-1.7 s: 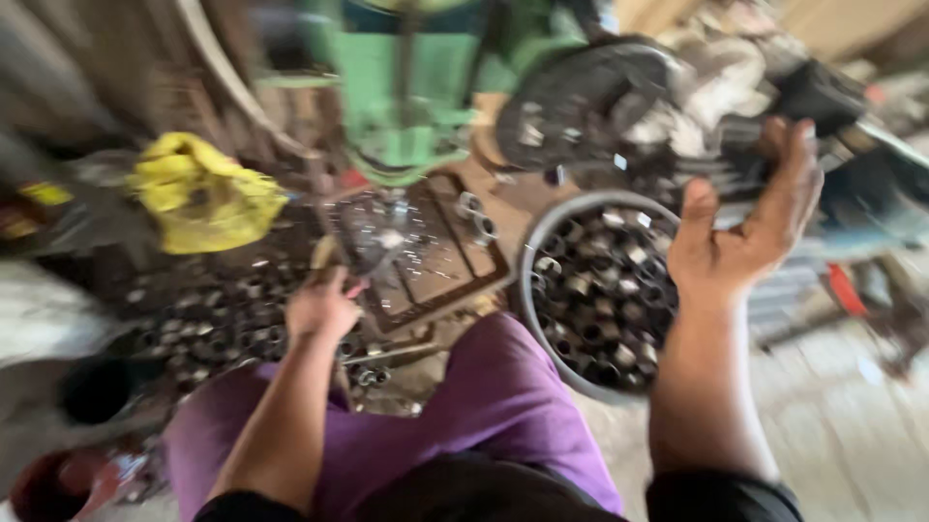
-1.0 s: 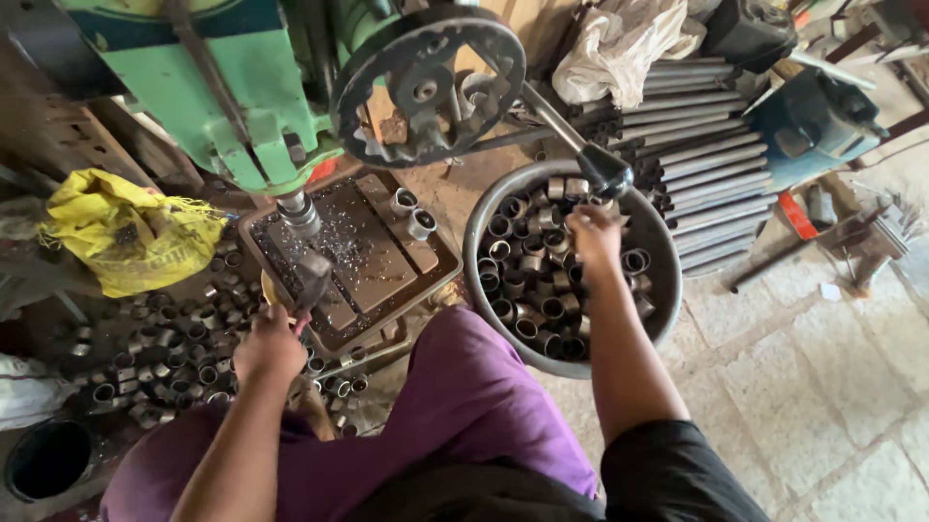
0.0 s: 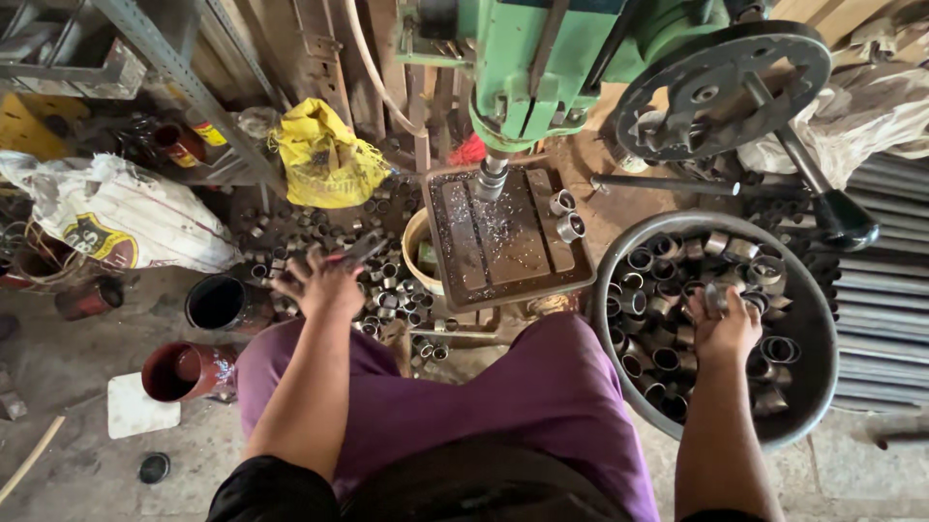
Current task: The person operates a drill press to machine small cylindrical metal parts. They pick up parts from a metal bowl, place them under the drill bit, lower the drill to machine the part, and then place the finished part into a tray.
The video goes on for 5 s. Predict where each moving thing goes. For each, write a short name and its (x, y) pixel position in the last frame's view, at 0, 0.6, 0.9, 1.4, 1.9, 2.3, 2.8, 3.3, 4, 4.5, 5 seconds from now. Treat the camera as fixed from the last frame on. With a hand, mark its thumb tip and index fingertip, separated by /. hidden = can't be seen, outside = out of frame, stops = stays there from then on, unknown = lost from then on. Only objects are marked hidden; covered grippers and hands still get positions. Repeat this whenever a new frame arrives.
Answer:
red-handled pliers: (356, 254) (500, 298) (493, 297) (475, 291) (449, 249) stops
drill press feed wheel with lever handles: (718, 93) (718, 93) (718, 93) (718, 93) (725, 106) (749, 118) (743, 117) (729, 116) (735, 118) stops
short steel sleeve: (714, 299) (555, 292) (543, 290) (513, 268) (477, 230) stops
left hand: (351, 289)/(350, 260) (473, 308)/(489, 288) (461, 309)/(477, 295) (444, 295)/(447, 277) (430, 271)/(431, 246) (435, 265)/(428, 249) (427, 270)/(428, 247) (443, 259)/(432, 245) (445, 260)/(429, 247) stops
right hand: (733, 287)/(736, 287) (564, 263)/(550, 271) (549, 263)/(540, 269) (555, 260)/(557, 252) (798, 231)/(813, 203) (738, 208)/(752, 173) (754, 200)/(770, 174) (734, 194)/(748, 182) (725, 196)/(740, 184) (717, 194)/(737, 183) (699, 194)/(708, 191)

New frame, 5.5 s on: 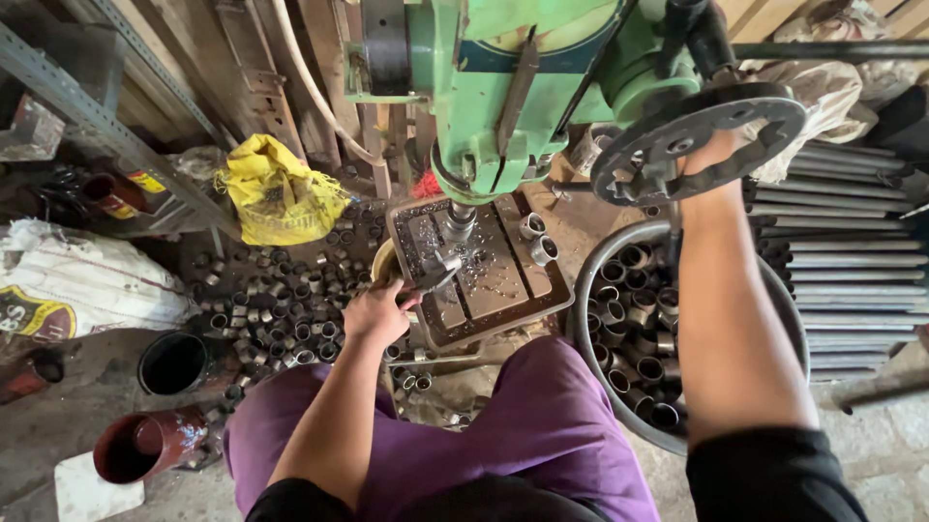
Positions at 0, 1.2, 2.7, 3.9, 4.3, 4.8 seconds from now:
red-handled pliers: (427, 284) (425, 284) (324, 301) (490, 327) (486, 328) (431, 286)
short steel sleeve: hidden hidden hidden (545, 323) (521, 307) (452, 262)
left hand: (418, 295)/(403, 291) (417, 295)/(402, 287) (337, 319)/(323, 297) (462, 345)/(460, 336) (446, 349)/(458, 331) (415, 303)/(408, 283)
right hand: (700, 96)/(694, 96) (696, 204)/(701, 211) (663, 310)/(670, 305) (549, 307)/(534, 288) (527, 286)/(522, 280) (661, 289)/(665, 266)

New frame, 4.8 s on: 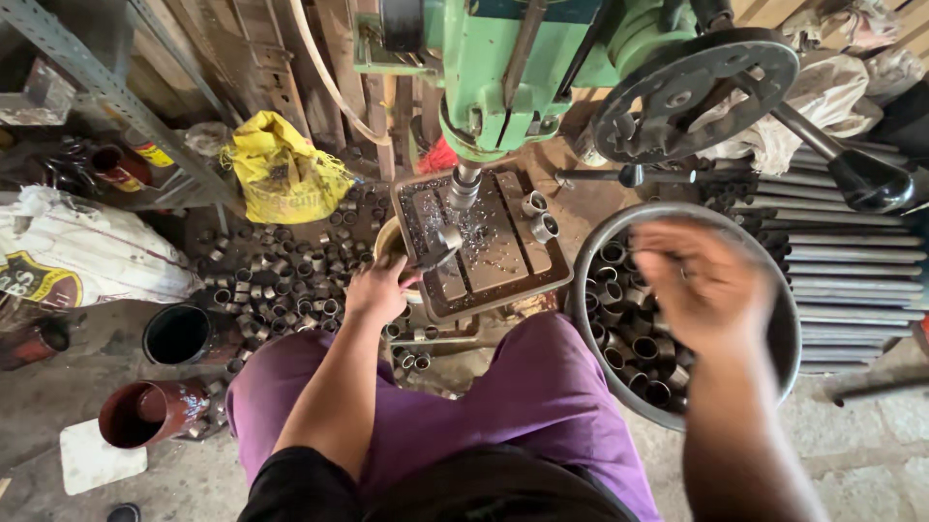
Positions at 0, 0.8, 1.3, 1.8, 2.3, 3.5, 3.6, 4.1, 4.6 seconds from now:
drill press feed wheel with lever handles: (692, 96) (700, 109) (701, 110) (688, 108) (701, 111) (708, 106) (707, 108) (700, 120) (701, 117)
right hand: (650, 258)/(655, 236) (710, 196)/(713, 174) (688, 184)/(694, 189) (680, 184)/(687, 193) (678, 189)/(683, 194) (661, 180)/(660, 189) (660, 167)/(647, 180) outside (707, 176)/(699, 164)

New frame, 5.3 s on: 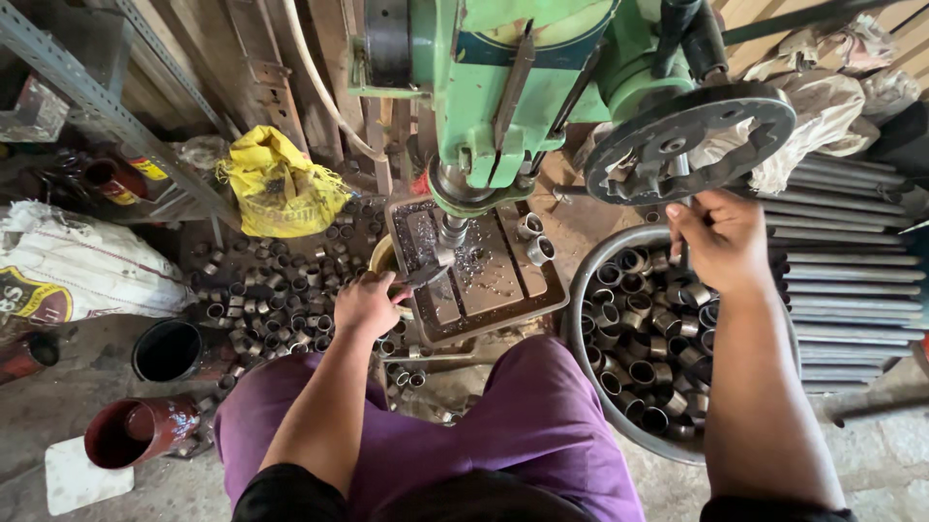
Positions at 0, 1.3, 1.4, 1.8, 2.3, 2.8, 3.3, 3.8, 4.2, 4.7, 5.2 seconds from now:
red-handled pliers: (418, 277) (343, 277) (321, 291) (343, 287) (485, 319) (476, 337) (484, 345) (482, 334) (482, 336) (448, 313) (416, 279)
short steel sleeve: (443, 255) (369, 249) hidden hidden hidden hidden hidden hidden hidden hidden hidden
short steel sleeve: hidden hidden hidden (694, 300) (570, 304) (537, 342) (529, 342) (523, 324) (524, 325) (478, 293) (438, 258)
left hand: (409, 289)/(392, 281) (326, 303)/(321, 291) (316, 306)/(296, 291) (324, 331)/(324, 306) (434, 346)/(452, 336) (443, 352)/(446, 337) (440, 352)/(449, 340) (442, 342)/(451, 334) (440, 345)/(446, 334) (429, 321)/(416, 306) (405, 290)/(392, 275)
right hand: (674, 206)/(672, 216) (675, 301)/(693, 290) (668, 304)/(693, 287) (677, 288)/(696, 289) (571, 327)/(587, 299) (543, 326)/(516, 297) (514, 324)/(492, 302) (506, 302)/(508, 283) (508, 302)/(509, 284) (538, 284)/(543, 269) (798, 252)/(802, 230)

